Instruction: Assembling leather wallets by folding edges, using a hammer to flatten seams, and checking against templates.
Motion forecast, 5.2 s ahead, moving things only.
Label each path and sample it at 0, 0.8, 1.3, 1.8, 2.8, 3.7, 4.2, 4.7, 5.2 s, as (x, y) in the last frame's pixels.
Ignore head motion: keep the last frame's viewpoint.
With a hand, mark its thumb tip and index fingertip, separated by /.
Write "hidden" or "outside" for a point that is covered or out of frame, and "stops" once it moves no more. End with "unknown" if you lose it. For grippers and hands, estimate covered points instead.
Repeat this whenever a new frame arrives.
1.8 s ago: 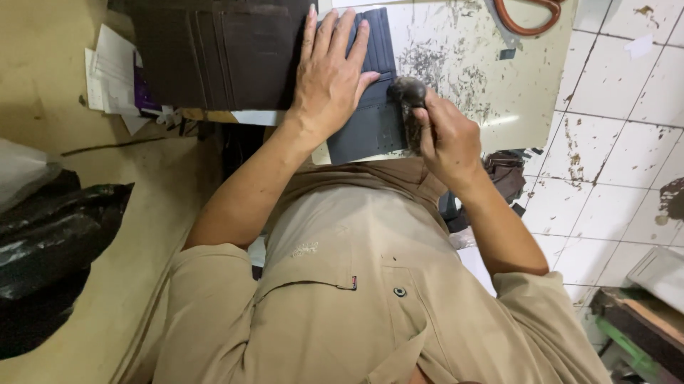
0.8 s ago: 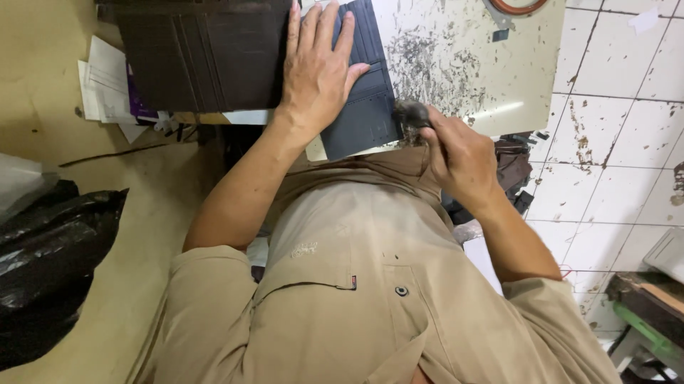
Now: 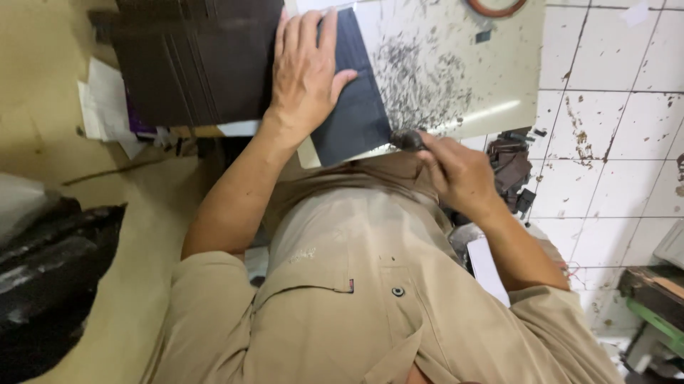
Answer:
dark-handled hammer: (421, 149) outside outside stops
navy leather wallet panel: (346, 91) (398, 102) (398, 102) (398, 102) (387, 91) stops
white lined paper template: (324, 4) outside outside (337, 128) (539, 72) (390, 85) (383, 88) stops
left hand: (357, 70)/(330, 11) (366, 12)/outside (251, 2)/outside (293, 127)/(292, 117) (376, 146)/(366, 61) (352, 133)/(338, 59) (350, 124)/(337, 59) (351, 115)/(338, 59) (348, 118)/(336, 60)
right hand: (425, 152)/(420, 131) outside outside outside (591, 95)/(589, 96) (436, 90)/(460, 51) (427, 98)/(442, 64) (426, 93)/(437, 58) (425, 94)/(437, 57)

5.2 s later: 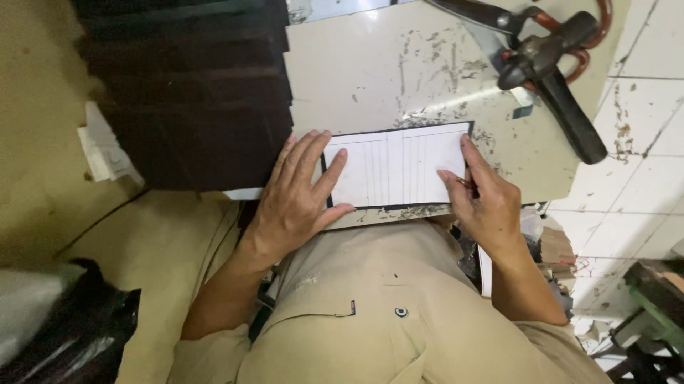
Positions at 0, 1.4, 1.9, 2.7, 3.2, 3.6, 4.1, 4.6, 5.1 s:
left hand: (357, 204)/(346, 152) (350, 213)/(342, 164) (350, 213)/(344, 163) (354, 207)/(346, 156) (355, 207)/(347, 155) (357, 206)/(348, 154) (379, 193)/(370, 163) (403, 187)/(406, 152) (411, 187)/(421, 155)
right hand: (444, 173)/(463, 141) (432, 181)/(462, 141) (434, 182)/(463, 141) (437, 182)/(464, 140) (437, 181)/(464, 138) (441, 183)/(464, 139) (440, 182)/(464, 138) (438, 180)/(460, 136) (436, 188)/(457, 138)

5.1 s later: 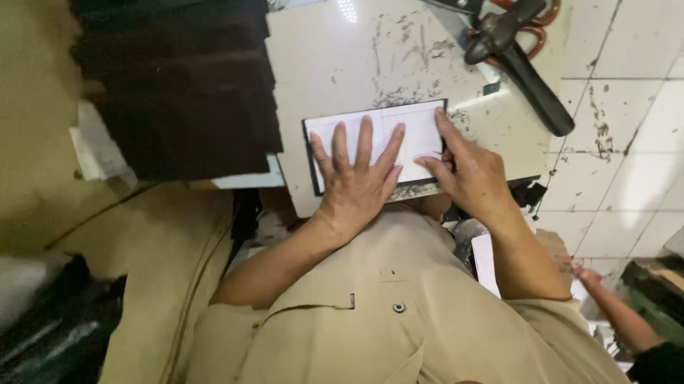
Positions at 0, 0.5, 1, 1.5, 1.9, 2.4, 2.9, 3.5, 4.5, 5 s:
thin brass marking pen: hidden hidden (327, 193) (353, 159) (330, 182) (324, 196) (322, 177) (315, 132) (455, 150) (461, 172)
left hand: (398, 165)/(404, 129) (404, 153)/(395, 124) (386, 159)/(412, 130) (409, 165)/(407, 143) (400, 154)/(399, 126) (327, 200)/(323, 190) (405, 154)/(374, 126) (408, 164)/(411, 133) (411, 168)/(407, 129) (371, 172)/(402, 165)
right hand: (421, 162)/(437, 111) (368, 173)/(362, 175) (321, 190)/(319, 188) (351, 150)/(334, 140) (321, 193)/(318, 192) (320, 194)/(317, 195) (316, 180)/(318, 182) (310, 133)/(310, 133) (467, 145)/(468, 148) (461, 167)/(462, 167)

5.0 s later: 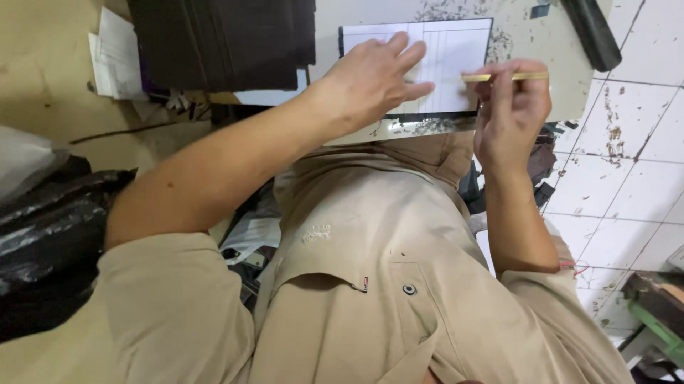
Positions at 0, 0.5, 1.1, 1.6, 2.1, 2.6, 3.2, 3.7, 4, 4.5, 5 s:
thin brass marking pen: (504, 77) (513, 89) (495, 80) hidden hidden hidden (486, 76) (470, 102) (457, 123) (384, 118) (389, 116)
left hand: (398, 97)/(433, 91) (394, 96)/(440, 88) (371, 101)/(423, 79) (377, 93)/(428, 68) (386, 99)/(426, 70) (383, 103)/(424, 73) (380, 98)/(430, 94) (380, 92)/(440, 95) (399, 100)/(435, 98) (387, 108)/(429, 95) (395, 102)/(432, 96)
right hand: (506, 68)/(506, 71) (527, 85)/(513, 75) (468, 73)/(487, 43) (471, 75)/(487, 38) (469, 78)/(481, 40) (469, 80)/(477, 47) (463, 82)/(475, 42) (481, 65)/(482, 61) (448, 123)/(432, 120) (387, 121)/(381, 126) (398, 123)/(389, 125)

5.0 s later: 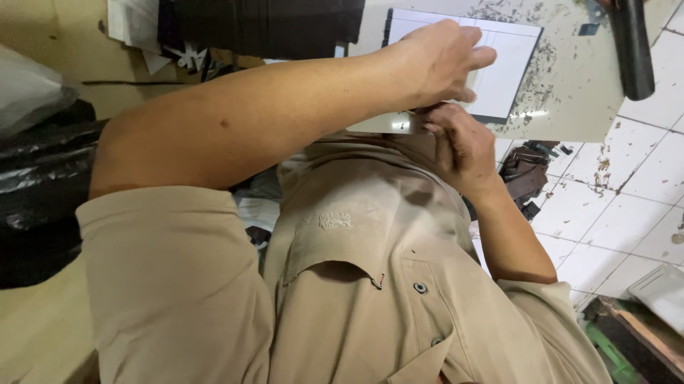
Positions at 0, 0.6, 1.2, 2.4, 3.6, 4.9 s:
white lined paper template: (457, 64) (457, 64) (457, 64) (457, 64) (457, 64) outside
thin brass marking pen: (432, 114) (493, 122) (520, 127) (580, 55) (586, 143) hidden
left hand: (432, 101)/(468, 101) (428, 97)/(473, 104) (418, 96)/(492, 104) (450, 73)/(507, 109) (420, 77)/(509, 81) (286, 32)/(290, 36)
right hand: (440, 123)/(430, 123) (513, 128)/(498, 127) (535, 132)/(525, 130) (586, 56)/(583, 48) (594, 140)/(575, 133) (614, 75)/(640, 38)

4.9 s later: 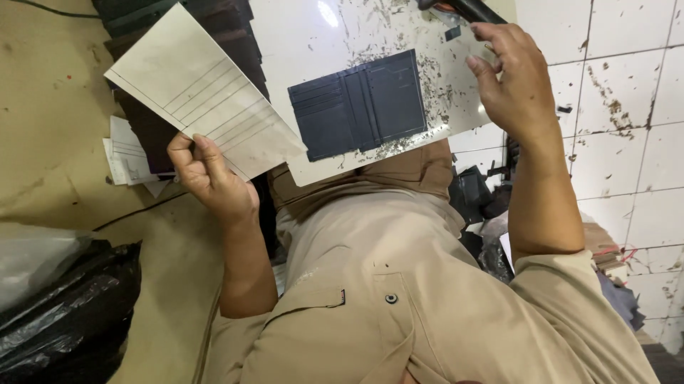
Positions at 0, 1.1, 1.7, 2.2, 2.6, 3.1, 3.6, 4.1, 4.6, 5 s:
navy leather wallet panel: (358, 106) (358, 106) (349, 104) (344, 104) (510, 85) (563, 92) hidden hidden hidden hidden
white lined paper template: (205, 94) (274, 128) (258, 129) (262, 128) (273, 130) (289, 128) (310, 8) outside outside outside
thin brass marking pen: hidden (392, 57) (357, 72) (461, 80) (546, 87) (654, 95) (451, 30) outside outside hidden
left hand: (197, 141)/(202, 142) (278, 135)/(286, 117) (257, 138)/(274, 113) (254, 137)/(274, 115) (270, 129)/(288, 119) (281, 133)/(285, 121) outside (147, 73)/(137, 54) (118, 95)/(84, 85) outside
right hand: (472, 58)/(474, 25) (376, 81)/(373, 40) (337, 127)/(332, 73) (337, 119)/(333, 63) (554, 82)/(576, 73) (649, 79)/(660, 81) (462, 31)/(452, 37) (307, 6)/outside outside outside

